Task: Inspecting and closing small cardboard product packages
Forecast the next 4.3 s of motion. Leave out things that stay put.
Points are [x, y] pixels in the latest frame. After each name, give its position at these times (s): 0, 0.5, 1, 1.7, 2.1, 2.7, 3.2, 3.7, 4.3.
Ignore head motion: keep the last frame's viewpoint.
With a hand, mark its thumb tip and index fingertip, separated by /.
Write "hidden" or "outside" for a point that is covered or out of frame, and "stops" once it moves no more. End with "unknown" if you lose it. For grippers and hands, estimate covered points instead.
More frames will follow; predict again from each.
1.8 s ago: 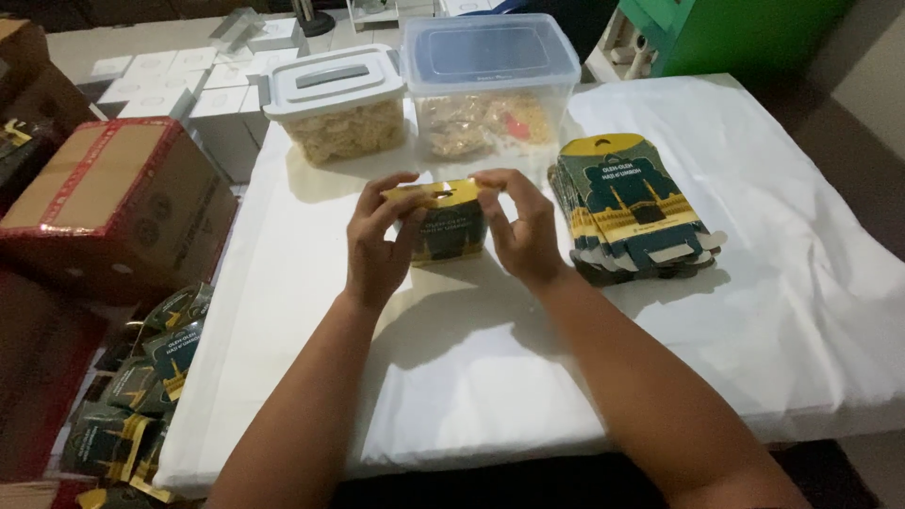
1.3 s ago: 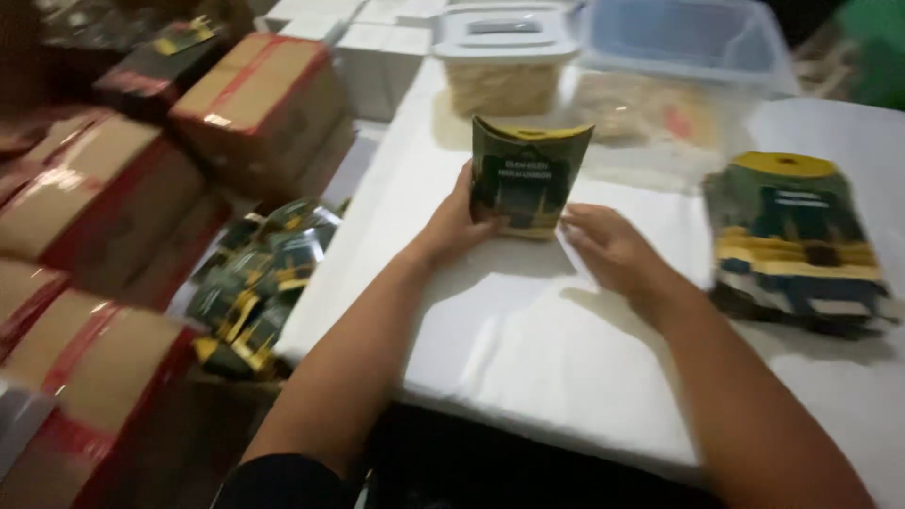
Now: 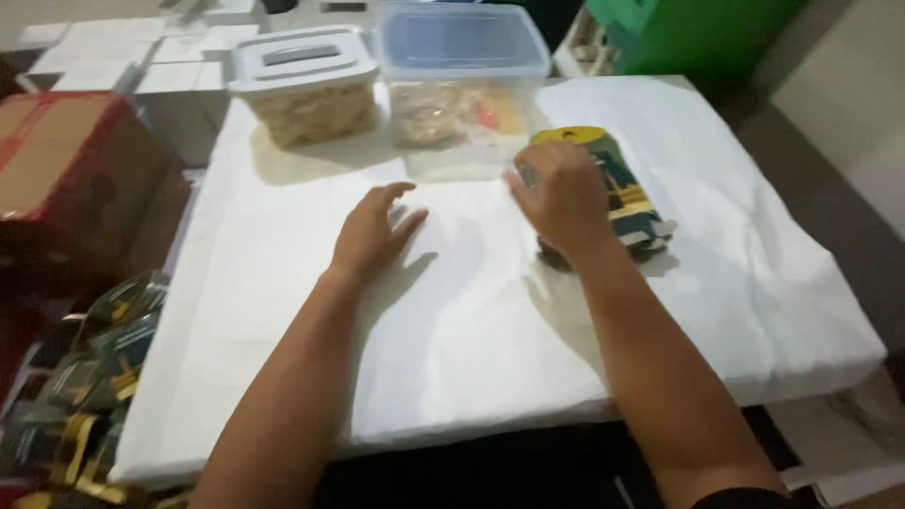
green and yellow cardboard package: [617, 189] [597, 201] [593, 87] [410, 176] [427, 188] [421, 181] [429, 187] [420, 195] [435, 171]
left hand: [423, 212]/[411, 186] [433, 223]/[425, 204] [427, 249]/[409, 195] [368, 177]/[369, 171] [421, 214]/[399, 168] [439, 220]/[391, 160] [432, 213]/[415, 161] [403, 190]/[384, 152] [442, 217]/[440, 171]
right hand: [508, 174]/[516, 164] [571, 194]/[598, 169] [609, 101]/[616, 81] [470, 177]/[481, 133] [446, 200]/[458, 142] [448, 206]/[488, 134] [442, 198]/[438, 162] [480, 196]/[477, 148] [434, 220]/[464, 163]

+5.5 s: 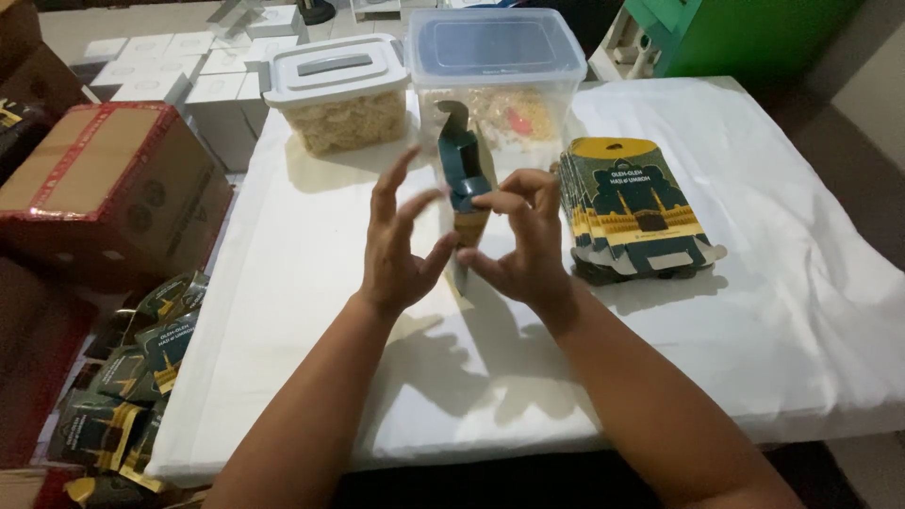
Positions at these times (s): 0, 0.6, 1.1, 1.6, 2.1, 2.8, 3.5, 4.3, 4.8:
green and yellow cardboard package: [465, 184] [478, 190] [465, 189] [454, 189] [452, 188] [457, 191] [469, 207] [468, 205] [460, 206]
left hand: [458, 231]/[448, 192] [462, 229]/[446, 181] [464, 238]/[468, 195] [456, 228]/[446, 212] [458, 233]/[448, 213] [433, 211]/[416, 189] [461, 240]/[433, 218] [459, 231]/[438, 229] [449, 226]/[456, 186]
right hand: [455, 256]/[475, 202] [498, 190]/[502, 176] [470, 237]/[466, 215] [465, 224]/[469, 220] [461, 229]/[460, 212] [509, 215]/[511, 180] [463, 213]/[475, 217] [476, 210]/[475, 207] [484, 215]/[471, 191]

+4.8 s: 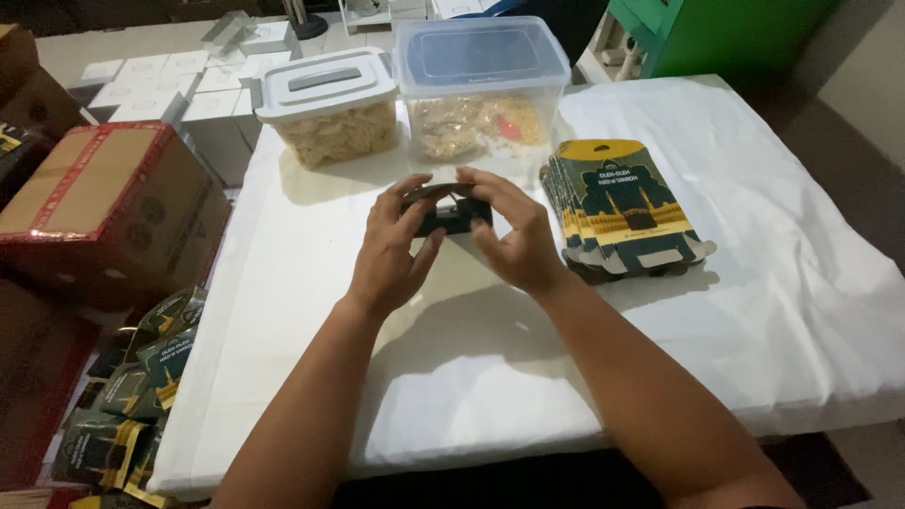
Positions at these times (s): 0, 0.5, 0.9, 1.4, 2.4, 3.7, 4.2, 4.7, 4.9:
green and yellow cardboard package: [448, 211] [442, 213] [438, 213] [426, 204] [432, 198] [456, 221] stops
left hand: [439, 231]/[444, 192] [448, 233]/[449, 220] [450, 235]/[443, 224] [433, 217]/[427, 203] [400, 201]/[385, 169] [471, 269]/[443, 201] [473, 269]/[447, 194] stops
right hand: [472, 219]/[458, 196] [462, 218]/[451, 198] [460, 220]/[450, 199] [458, 217]/[450, 187] [452, 233]/[479, 178] [464, 222]/[464, 188] [464, 222]/[464, 188] [473, 211]/[469, 178] [463, 222]/[480, 170]

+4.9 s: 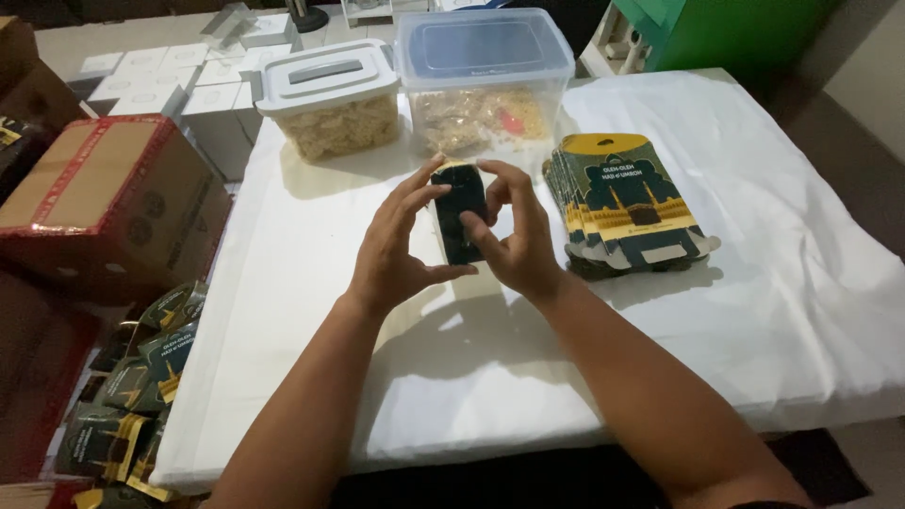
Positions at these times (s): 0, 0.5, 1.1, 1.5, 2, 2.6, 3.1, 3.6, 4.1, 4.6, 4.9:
green and yellow cardboard package: [460, 213] [447, 196] [446, 216] [447, 212] [451, 163] [453, 201] [426, 203] [448, 216] [434, 217] stops
left hand: [477, 266]/[450, 187] [436, 235]/[379, 146] [437, 256]/[418, 193] [445, 242]/[419, 196] [411, 194]/[377, 151] [434, 207]/[388, 157] [455, 241]/[375, 147] [469, 254]/[420, 167] [400, 208]/[402, 178] [422, 215]/[401, 201] [419, 211]/[399, 195]
right hand: [466, 217]/[483, 165] [463, 220]/[485, 160] [449, 242]/[468, 176] [448, 236]/[469, 190] [474, 183]/[546, 127] [484, 186]/[497, 156] [484, 189]/[481, 187] [502, 229]/[452, 208] [463, 210]/[456, 180] [469, 212]/[469, 188] [464, 211]/[465, 185]

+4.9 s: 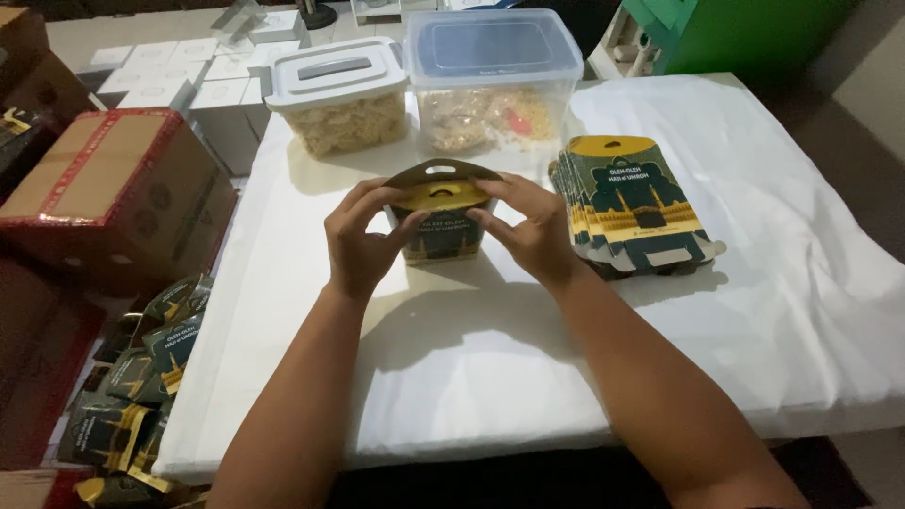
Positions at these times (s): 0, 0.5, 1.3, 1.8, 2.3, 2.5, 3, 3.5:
green and yellow cardboard package: [441, 215] [446, 219] [446, 222] [441, 219] [368, 206] [247, 220] [182, 342] hidden
left hand: [425, 209]/[406, 193] [423, 209]/[409, 180] [432, 213]/[421, 213] [395, 196]/[394, 203] [369, 266]/[332, 206] [247, 265]/[184, 227] [100, 329]/[73, 323] [395, 201]/[385, 179]
right hand: [470, 210]/[472, 184] [470, 213]/[474, 181] [463, 216]/[448, 198] [461, 218]/[481, 166] [454, 279]/[451, 235] [453, 275]/[451, 233] [460, 275]/[451, 234] [477, 239]/[481, 209]

